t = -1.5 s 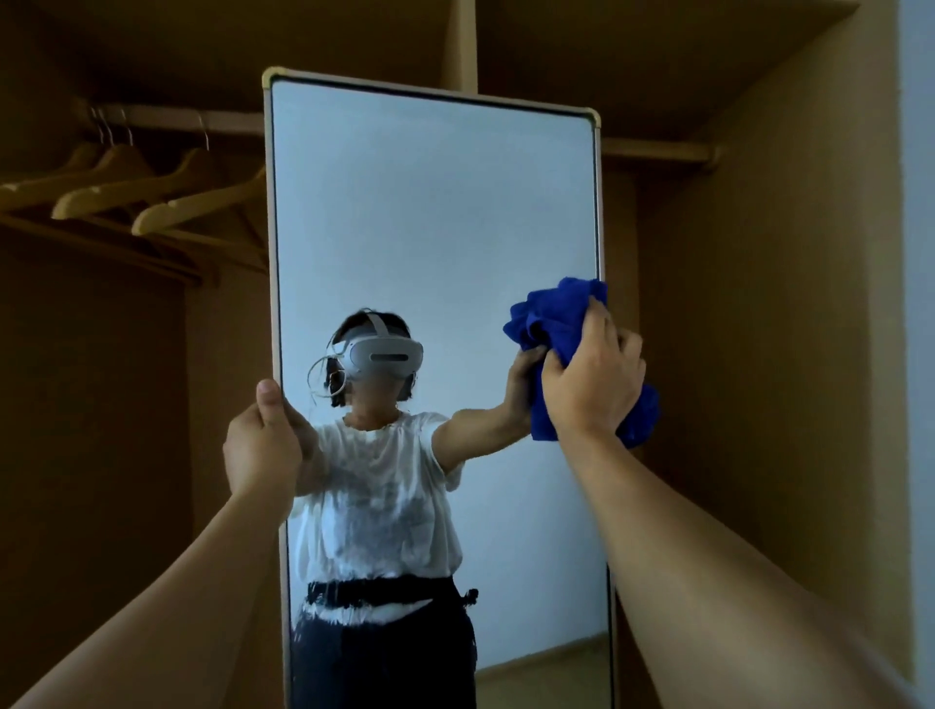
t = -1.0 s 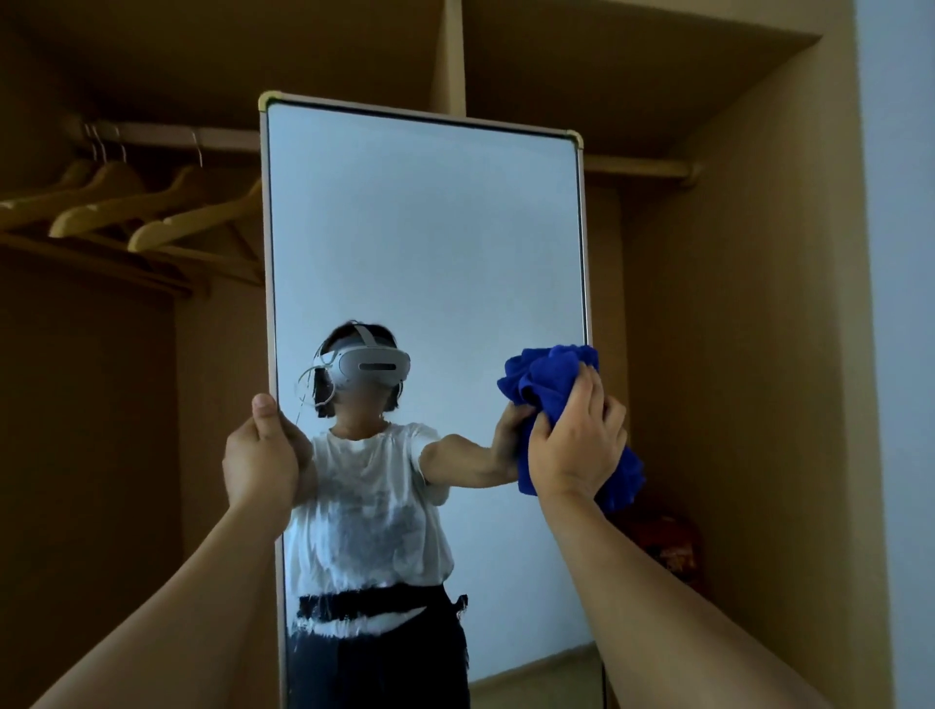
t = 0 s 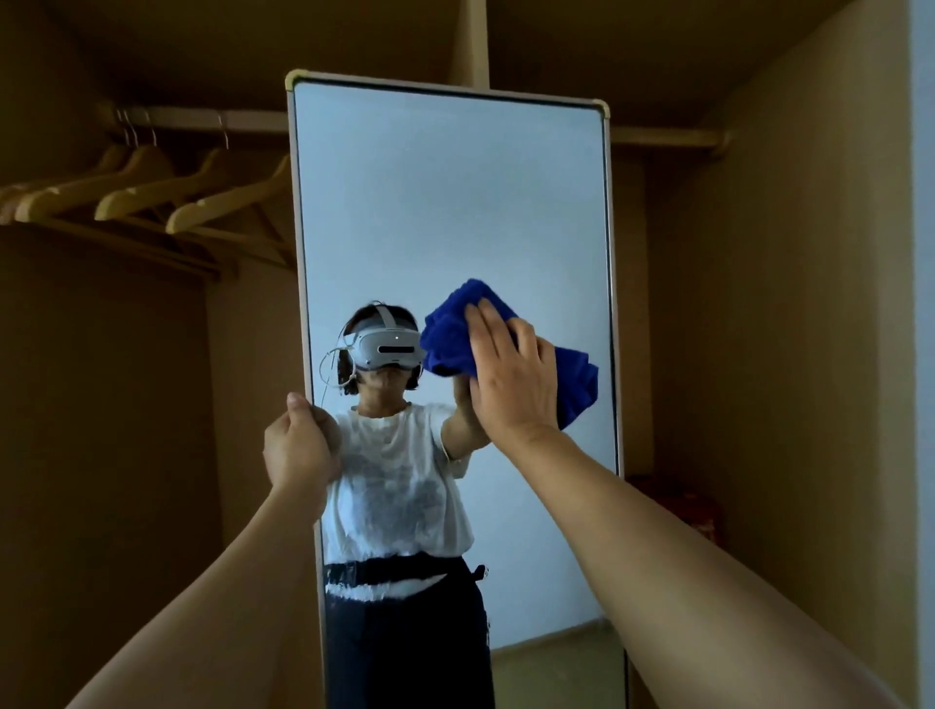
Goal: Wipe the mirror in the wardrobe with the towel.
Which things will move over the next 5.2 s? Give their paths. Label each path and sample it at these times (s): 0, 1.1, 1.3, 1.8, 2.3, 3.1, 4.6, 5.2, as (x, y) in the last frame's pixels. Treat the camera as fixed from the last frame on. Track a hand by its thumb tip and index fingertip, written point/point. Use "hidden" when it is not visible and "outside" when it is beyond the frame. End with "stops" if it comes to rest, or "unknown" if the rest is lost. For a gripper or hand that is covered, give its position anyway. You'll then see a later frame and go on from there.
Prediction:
blue towel: (510, 355) (396, 339) (397, 396) (404, 441) (407, 472) (459, 449) (572, 419) (605, 469)
left hand: (286, 393)/(323, 416) (297, 399)/(323, 424) (300, 410)/(327, 416) (283, 394)/(323, 418) (284, 424)/(325, 451) (296, 423)/(317, 460) (290, 436)/(311, 445) (290, 447)/(311, 459)
right hand: (479, 367)/(479, 312) (361, 358)/(331, 309) (363, 421)/(333, 379) (375, 456)/(338, 442) (379, 497)/(339, 469) (436, 468)/(403, 435) (555, 432)/(551, 377) (585, 465)/(615, 418)

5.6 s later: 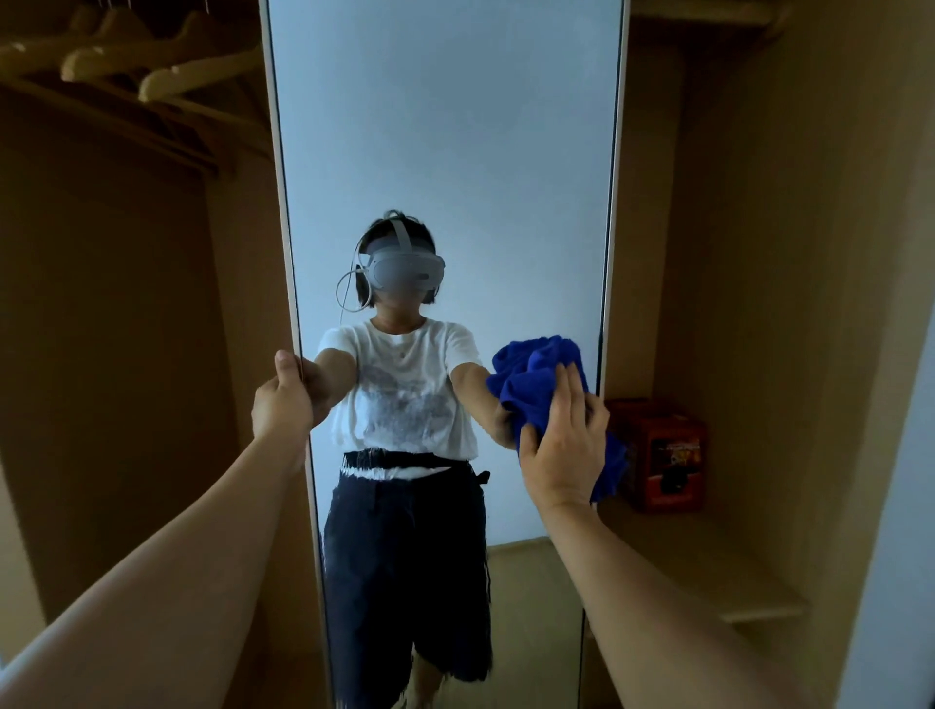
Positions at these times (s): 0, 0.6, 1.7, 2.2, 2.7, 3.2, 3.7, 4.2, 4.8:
blue towel: (562, 414) (504, 394) (387, 472) (391, 516) (407, 507) (433, 511) (415, 513) (392, 572) (441, 492)
left hand: (274, 351)/(299, 372) (283, 362)/(302, 385) (275, 382)/(311, 410) (282, 380)/(313, 410) (285, 381)/(317, 406) (292, 406)/(320, 418) (297, 428)/(317, 448) (298, 427)/(320, 459) (296, 432)/(318, 459)
right hand: (531, 426)/(559, 371) (467, 407)/(481, 356) (354, 495)/(325, 468) (362, 540)/(330, 519) (390, 537)/(349, 525) (413, 533)/(375, 512) (388, 534)/(362, 502) (363, 592)/(335, 572) (422, 506)/(385, 485)

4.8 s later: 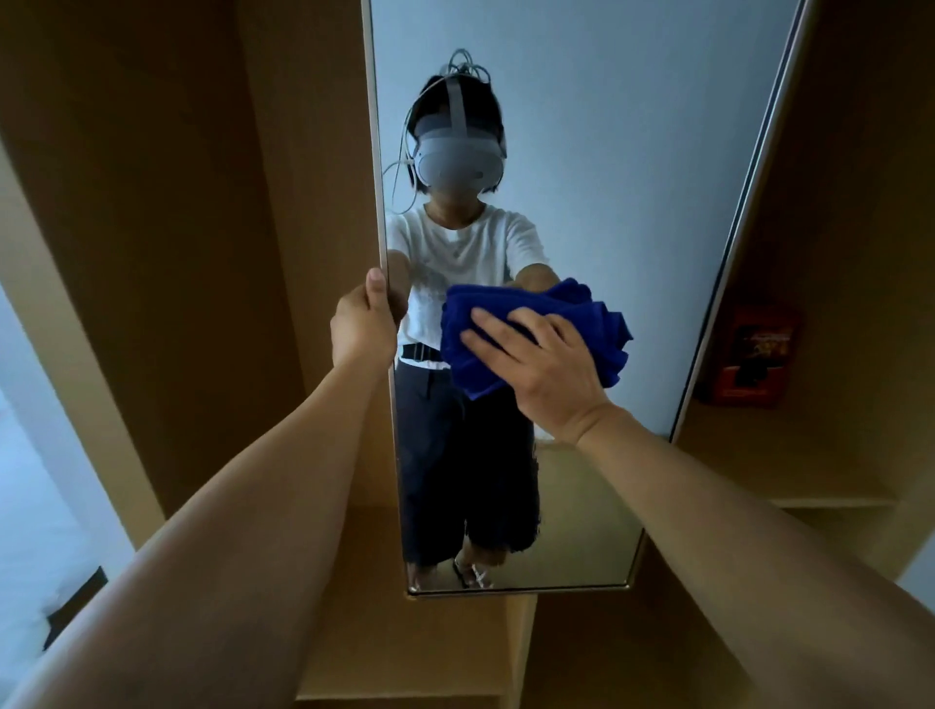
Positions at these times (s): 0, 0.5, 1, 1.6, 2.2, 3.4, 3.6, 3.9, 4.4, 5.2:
blue towel: (533, 339) (554, 410) (612, 386) (672, 350) (663, 381) (516, 505) (490, 466) (471, 485) (468, 520) (467, 593)
left hand: (368, 266)/(391, 301) (363, 267)/(380, 291) (361, 274)/(380, 299) (360, 348)/(378, 359) (361, 369)/(375, 378) (387, 405)/(401, 434) (387, 406)/(404, 426) stops
right hand: (510, 354)/(470, 329) (531, 422)/(495, 402) (586, 411)/(605, 357) (654, 374)/(701, 323) (642, 399)/(688, 352) (489, 528)/(463, 498) (466, 469)/(444, 442) (438, 495)/(416, 474) (443, 536)/(419, 510) (440, 642)/(417, 614)

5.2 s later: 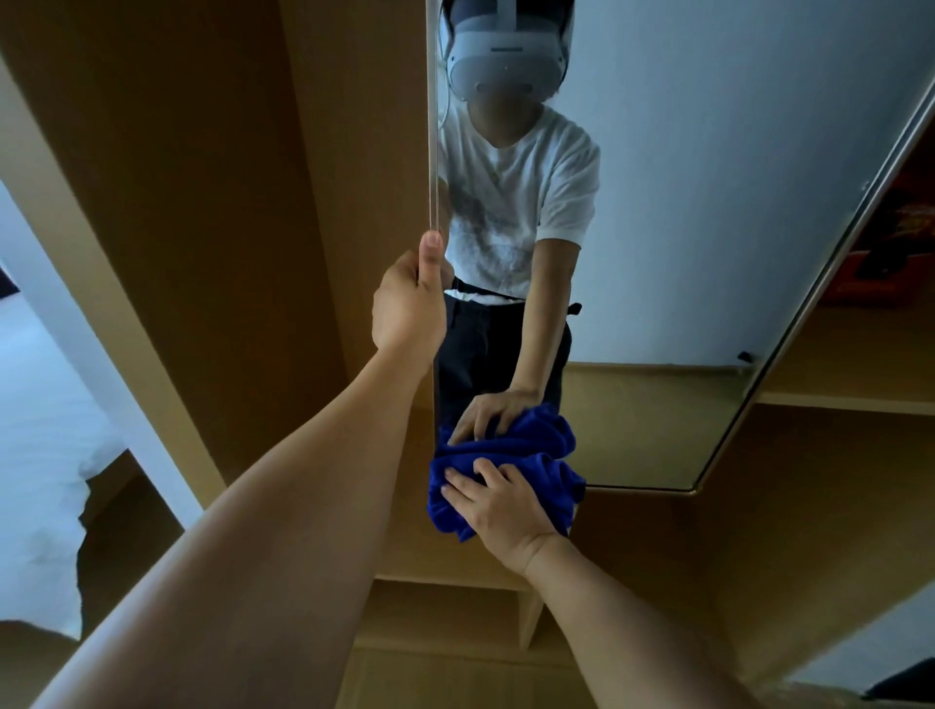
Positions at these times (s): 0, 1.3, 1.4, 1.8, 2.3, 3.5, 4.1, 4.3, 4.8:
blue towel: (505, 482) (569, 496) (585, 494) (632, 444) (636, 426) (679, 467) (593, 496) (592, 496) (566, 487)
left hand: (430, 224)/(449, 273) (423, 226)/(434, 258) (421, 227)/(430, 256) (421, 228)/(442, 268) (419, 229)/(429, 262) (418, 233)/(429, 266) (421, 232)/(438, 270) stops
right hand: (473, 530)/(447, 499) (554, 535)/(517, 503) (574, 537)/(536, 503) (610, 472)/(571, 446) (621, 452)/(595, 404) (658, 498)/(710, 470) (588, 500)/(618, 490) (588, 507)/(622, 491) (567, 489)/(597, 482)

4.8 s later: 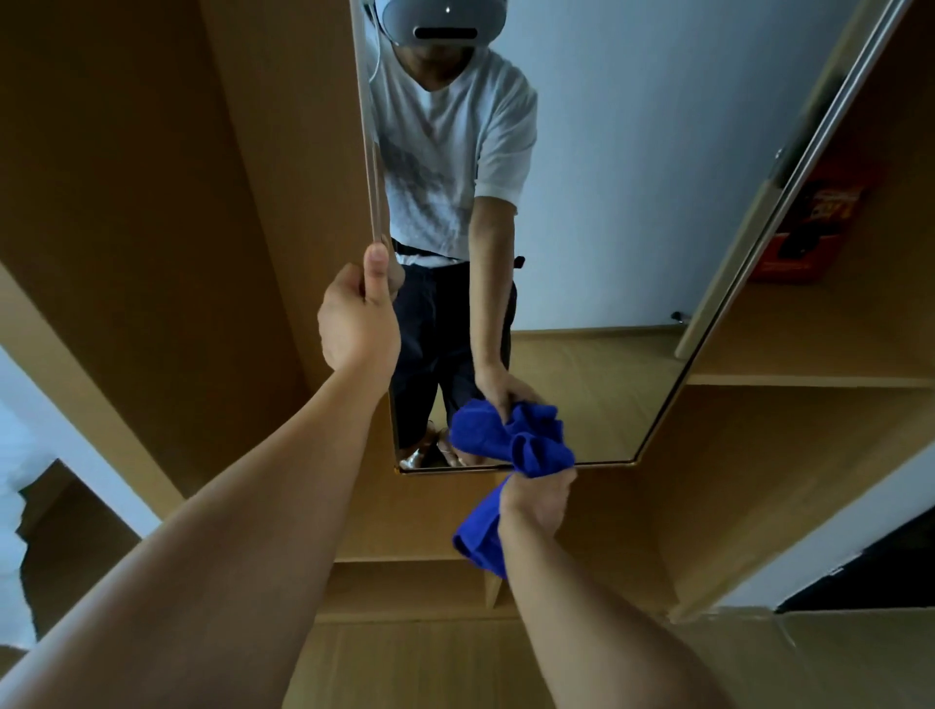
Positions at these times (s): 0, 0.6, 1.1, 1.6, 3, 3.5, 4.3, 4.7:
blue towel: (522, 471) (541, 341) (739, 89) outside hidden hidden hidden hidden
left hand: (369, 240)/(387, 277) (368, 238)/(382, 280) outside/(385, 59) outside outside outside outside outside
right hand: (522, 473)/(550, 463) (536, 346)/(604, 329) (716, 107)/(815, 8) outside unknown

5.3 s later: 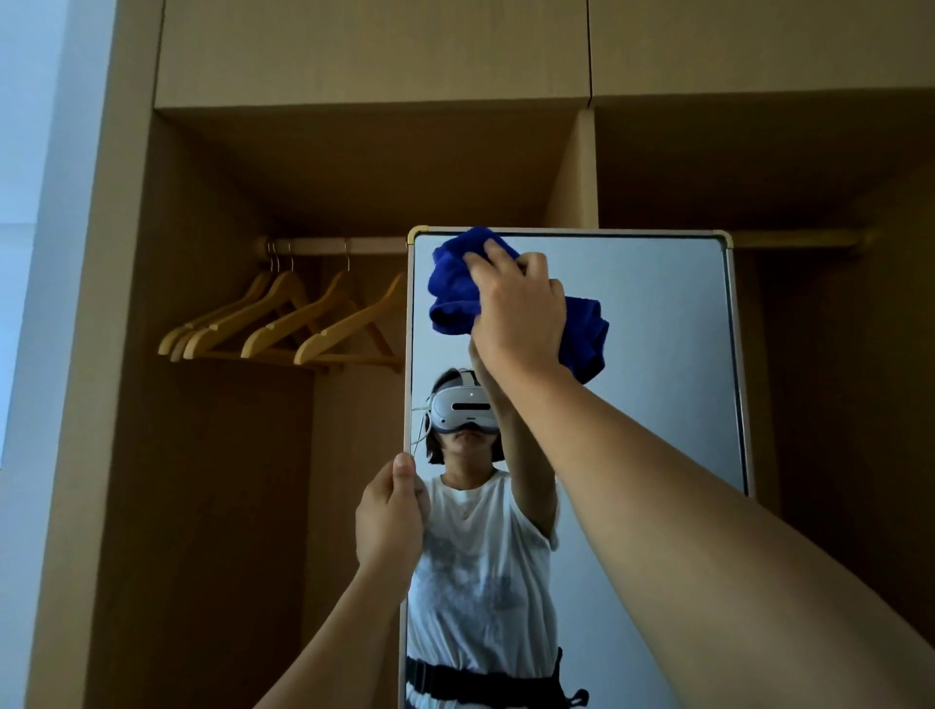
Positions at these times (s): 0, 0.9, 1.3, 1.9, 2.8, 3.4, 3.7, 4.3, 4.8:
blue towel: (517, 307) (616, 306) (716, 326) (688, 405) (537, 405) (486, 521) (493, 586) (561, 511) (616, 557)
left hand: (399, 451)/(423, 493) (397, 454)/(419, 492) (395, 453)/(421, 487) (397, 454)/(422, 491) (383, 510)/(416, 535) (387, 562)/(414, 582) (373, 556)/(407, 577) (391, 557)/(422, 593) (384, 595)/(414, 632)
right hand: (484, 293)/(476, 248) (580, 291)/(593, 242) (686, 307)/(711, 262) (636, 397)/(681, 340) (507, 411)/(498, 351) (456, 534)/(427, 492) (459, 618)/(423, 573) (536, 530)/(500, 490) (573, 587)/(558, 513)

